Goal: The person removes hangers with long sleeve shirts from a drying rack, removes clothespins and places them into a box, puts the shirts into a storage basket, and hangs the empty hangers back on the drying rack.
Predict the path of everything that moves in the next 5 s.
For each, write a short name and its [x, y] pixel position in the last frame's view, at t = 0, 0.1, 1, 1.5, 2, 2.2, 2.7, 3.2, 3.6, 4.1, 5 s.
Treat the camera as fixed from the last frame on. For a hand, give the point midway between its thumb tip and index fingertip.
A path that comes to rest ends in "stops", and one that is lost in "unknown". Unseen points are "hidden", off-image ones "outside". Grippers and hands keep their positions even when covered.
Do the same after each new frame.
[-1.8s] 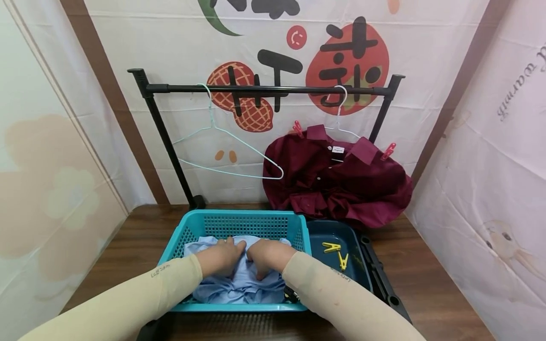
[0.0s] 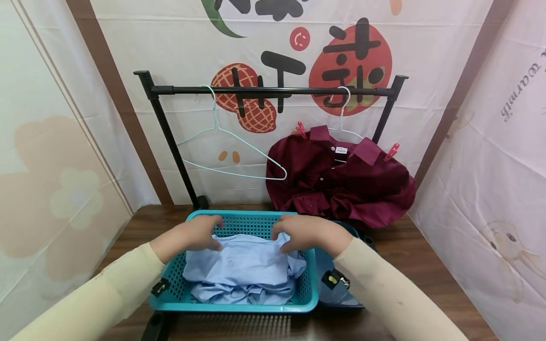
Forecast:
red clothespin: [392, 151] [392, 151] [392, 151] [392, 151] [392, 151] [392, 151] [392, 151] [392, 151] [392, 151] [392, 151] [400, 140]
left hand: [212, 238] [209, 229] [177, 198] [170, 180] [164, 161] [163, 155] [165, 150] [167, 151] [169, 153] [170, 157] [170, 158]
right hand: [265, 247] [270, 238] [324, 227] [345, 211] [371, 190] [378, 183] [388, 168] [385, 162] [383, 160] [384, 162] [394, 151]

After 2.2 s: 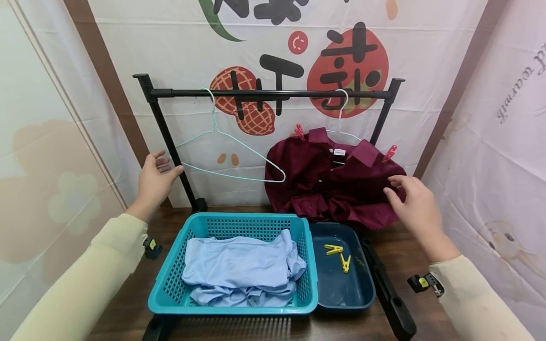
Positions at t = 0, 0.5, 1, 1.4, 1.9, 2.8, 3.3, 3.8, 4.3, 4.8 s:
maroon shirt: [338, 182] [338, 182] [338, 182] [338, 184] [338, 184] [343, 182] [346, 176] [339, 184] [332, 192] [326, 201]
white wire hanger: [340, 130] [340, 130] [340, 130] [340, 130] [340, 131] [342, 120] [345, 111] [337, 123] [328, 143] [318, 164]
red clothespin: [391, 152] [391, 152] [391, 152] [391, 152] [391, 152] [398, 142] [406, 136] [399, 147] [387, 167] [375, 185]
red clothespin: [299, 131] [299, 131] [299, 131] [299, 131] [299, 131] [301, 124] [304, 115] [294, 127] [287, 145] [279, 165]
right hand: [376, 185] [386, 170] [383, 163] [381, 161] [382, 163] [392, 153] [399, 144] [394, 156] [379, 175] [367, 194]

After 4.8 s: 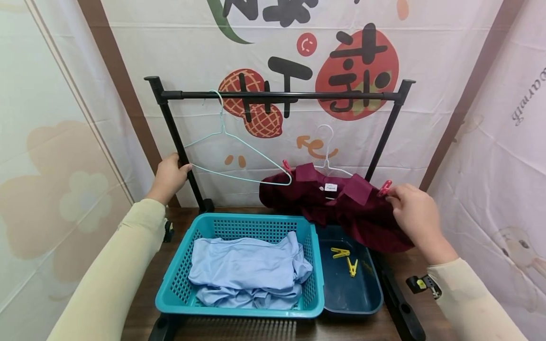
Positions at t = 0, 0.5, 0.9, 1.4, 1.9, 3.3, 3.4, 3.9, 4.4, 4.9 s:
maroon shirt: [334, 204] [331, 209] [330, 213] [319, 209] [303, 197] [274, 201] [275, 208] [271, 227] [272, 234] [272, 234]
white wire hanger: [327, 166] [318, 183] [309, 199] [299, 189] [292, 153] [280, 130] [279, 141] [266, 173] [267, 181] [266, 185]
red clothespin: [385, 188] [379, 204] [375, 215] [373, 199] [374, 165] [364, 152] [361, 159] [337, 187] [335, 198] [331, 201]
red clothespin: [287, 167] [279, 183] [272, 201] [255, 196] [237, 165] [211, 151] [213, 162] [211, 194] [213, 199] [214, 202]
right hand: [376, 196] [372, 211] [367, 217] [367, 199] [367, 166] [353, 162] [349, 171] [330, 197] [327, 208] [323, 211]

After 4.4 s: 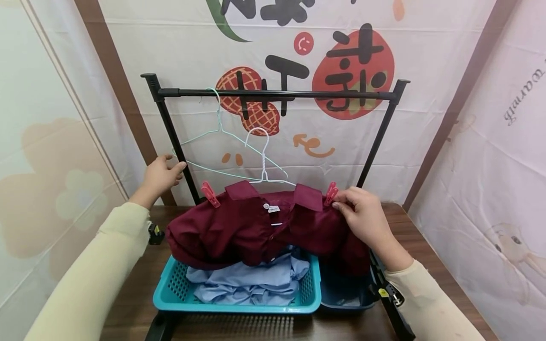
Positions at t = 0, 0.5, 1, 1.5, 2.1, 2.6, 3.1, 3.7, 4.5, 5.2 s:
white wire hanger: [264, 177] [262, 181] [263, 182] [262, 183] [258, 191] [258, 191] [257, 190] [256, 189] [254, 188] [251, 186]
red clothespin: [330, 194] [327, 199] [334, 200] [338, 205] [331, 211] [330, 211] [329, 210] [330, 205] [348, 207] [343, 246]
red clothespin: [210, 195] [211, 198] [212, 198] [210, 200] [207, 208] [206, 208] [205, 207] stops
left hand: [168, 158] [163, 166] [173, 195] [185, 215] [185, 221] [183, 221] unknown
right hand: [322, 204] [318, 207] [320, 208] [320, 210] [316, 215] [316, 216] [311, 206] [309, 201] [329, 198] [327, 239]

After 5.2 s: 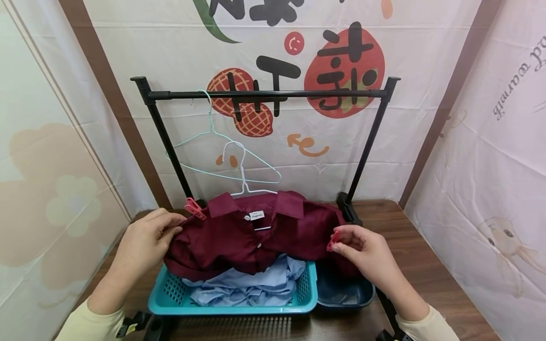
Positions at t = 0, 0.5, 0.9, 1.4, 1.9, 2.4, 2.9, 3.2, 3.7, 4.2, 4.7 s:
maroon shirt: [258, 236] [257, 235] [257, 235] [254, 236] [248, 245] [246, 244] stops
white wire hanger: [245, 188] [243, 187] [245, 187] [246, 188] [246, 168] [248, 174] [251, 186] stops
red clothespin: [333, 242] [329, 287] stops
red clothespin: [195, 208] [194, 209] [195, 208] [196, 207] [198, 207] [202, 214] [196, 199] [198, 199] [198, 199] [197, 198] [191, 191]
right hand: [322, 238] [320, 248] [310, 235] [261, 219] [202, 206] [177, 195] [177, 197] [186, 207] [185, 208] [185, 205] [178, 197]

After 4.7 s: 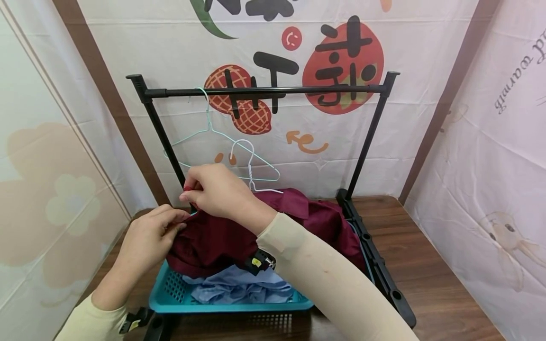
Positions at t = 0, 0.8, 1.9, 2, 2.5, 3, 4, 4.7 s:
maroon shirt: [241, 242] [255, 239] [259, 236] stops
white wire hanger: [252, 187] [248, 158] [248, 188] stops
red clothespin: [188, 189] [230, 188] [310, 202] [315, 206] [327, 225] [334, 242] [330, 295] [330, 295]
right hand: [175, 196] [214, 194] [296, 207] [300, 210] [313, 225] [320, 241] [314, 207] [316, 211]

